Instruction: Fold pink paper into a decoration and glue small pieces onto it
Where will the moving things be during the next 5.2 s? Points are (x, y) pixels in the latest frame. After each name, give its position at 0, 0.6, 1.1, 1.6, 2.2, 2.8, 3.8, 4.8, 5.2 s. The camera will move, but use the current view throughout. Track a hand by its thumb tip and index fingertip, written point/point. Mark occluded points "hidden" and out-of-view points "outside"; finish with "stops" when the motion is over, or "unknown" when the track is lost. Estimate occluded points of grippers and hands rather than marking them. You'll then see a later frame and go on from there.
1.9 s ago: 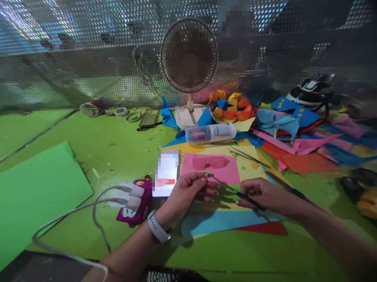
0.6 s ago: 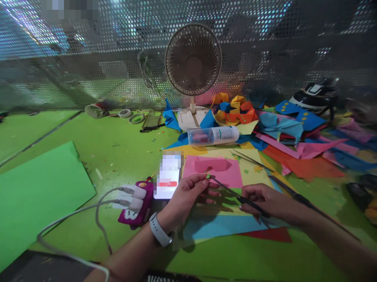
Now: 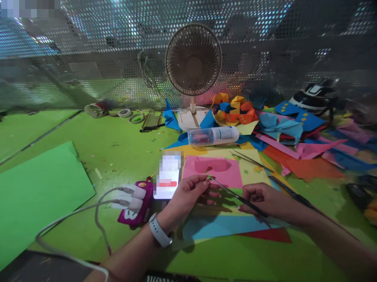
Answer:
black-handled scissors: (240, 198) (242, 198) (242, 200) (242, 200) (240, 197) (242, 199) (241, 192) (275, 177) (275, 192)
green paper strip: (209, 179) (208, 177) (210, 179) (209, 180) (209, 178) (208, 177) (212, 186) (207, 206) (224, 232)
left hand: (212, 182)/(215, 180) (212, 180)/(214, 178) (212, 182)/(216, 180) (213, 182)/(215, 181) (211, 181)/(215, 181) (211, 180)/(215, 179) (217, 187)/(218, 189) (220, 190)/(219, 185) (239, 208)/(233, 185)
right hand: (239, 213)/(250, 207) (241, 212)/(252, 207) (242, 215)/(251, 209) (242, 215)/(251, 208) (240, 210)/(250, 206) (240, 212)/(250, 208) (241, 206)/(252, 203) (279, 188)/(286, 189) (279, 194)/(275, 195)

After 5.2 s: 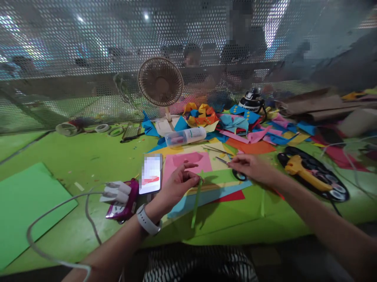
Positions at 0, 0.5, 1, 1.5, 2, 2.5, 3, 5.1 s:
green paper strip: (197, 202) (227, 163) (232, 150) stops
folded pink paper decoration: (187, 159) (187, 159) (183, 151) (184, 151) (188, 157) (189, 159) (192, 167) (190, 158)
yellow hot glue gun: (303, 172) (303, 172) (303, 172) (303, 172) (303, 172) (303, 172) (303, 172) (298, 165)
left hand: (201, 178)/(198, 166) (180, 159)/(179, 150) (176, 154)/(176, 155) (178, 157)/(177, 157) (180, 164)/(180, 163) (180, 163)/(181, 161) (186, 168)/(185, 162) (185, 169)/(183, 160)
right hand: (228, 165)/(229, 169) (227, 150)/(231, 153) (242, 142)/(244, 143) (249, 165)/(252, 162) (252, 165)/(253, 163) (218, 146)/(220, 147) (233, 139)/(233, 141) (296, 173)/(302, 168)

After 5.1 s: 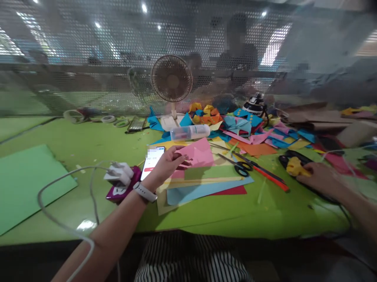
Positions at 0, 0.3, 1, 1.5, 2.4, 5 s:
folded pink paper decoration: (193, 150) (195, 156) (200, 159) (200, 160) (201, 160) (189, 142)
yellow hot glue gun: (299, 169) (293, 154) (233, 159) (228, 163) (227, 163) (300, 169)
left hand: (189, 156)/(187, 149) (191, 160)/(190, 151) (195, 163)/(197, 150) (197, 165)/(200, 152) (197, 167)/(201, 154) (183, 149)/(181, 140)
right hand: (297, 174)/(303, 170) (280, 157)/(273, 161) (224, 166)/(225, 175) (220, 173)/(222, 176) (219, 173)/(216, 171) (284, 149)/(281, 150)

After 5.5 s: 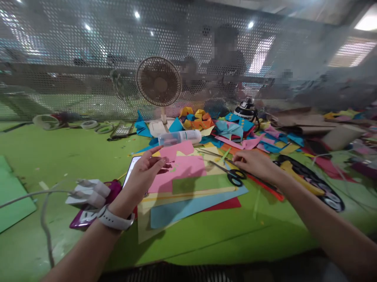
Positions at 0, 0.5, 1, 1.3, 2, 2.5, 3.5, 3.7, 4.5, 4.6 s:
metal tweezers: (210, 153) (210, 153) (210, 153) (210, 153) (201, 155) (197, 157) (193, 155) stops
right hand: (237, 162)/(236, 163) (251, 164)/(253, 167) (214, 156)/(216, 153) (214, 144)/(216, 146) (208, 151)/(211, 151) (203, 146)/(207, 149) (192, 156)/(191, 157) stops

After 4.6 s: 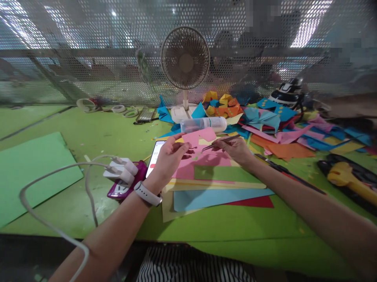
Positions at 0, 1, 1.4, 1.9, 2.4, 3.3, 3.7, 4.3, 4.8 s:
folded pink paper decoration: (199, 136) (200, 149) (208, 154) (209, 152) (208, 153) (210, 153) (211, 154) (217, 161) (217, 158)
metal tweezers: (220, 143) (227, 139) (229, 138) (228, 136) (226, 137) (227, 136) (230, 135) (237, 130) (237, 131)
tiny green paper piece: (196, 158) (203, 154) (201, 152) (202, 150) hidden hidden hidden hidden hidden
left hand: (191, 144)/(188, 134) (192, 149)/(188, 141) (200, 154)/(197, 147) (198, 152)/(194, 145) (199, 152)/(196, 144) (202, 154)/(199, 144) (203, 155)/(201, 144) (205, 162)/(207, 146) (206, 159)/(207, 148)
right hand: (216, 142)/(213, 144) (222, 138)/(219, 143) (224, 138)/(220, 143) (227, 132)/(219, 140) (226, 132)/(219, 139) (225, 132)/(220, 140) (228, 131)/(222, 138) stops

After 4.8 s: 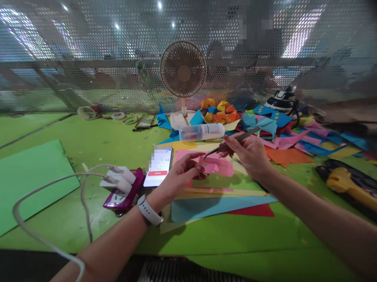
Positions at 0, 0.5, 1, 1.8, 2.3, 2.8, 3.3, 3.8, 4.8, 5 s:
folded pink paper decoration: (216, 166) (212, 163) (212, 162) (211, 162) (211, 162) (212, 163) (212, 164) (213, 164) (208, 164) (208, 165)
metal tweezers: (233, 141) (230, 143) (230, 143) (231, 141) (230, 143) (231, 142) (231, 143) (231, 142) (223, 157) (222, 154)
right hand: (227, 139)/(222, 145) (227, 139)/(223, 147) (226, 140)/(222, 147) (228, 138)/(222, 144) (227, 139)/(219, 146) (228, 138)/(220, 145) (228, 138)/(220, 145) (228, 138)/(220, 145) (214, 158)/(208, 151) (213, 161)/(208, 153)

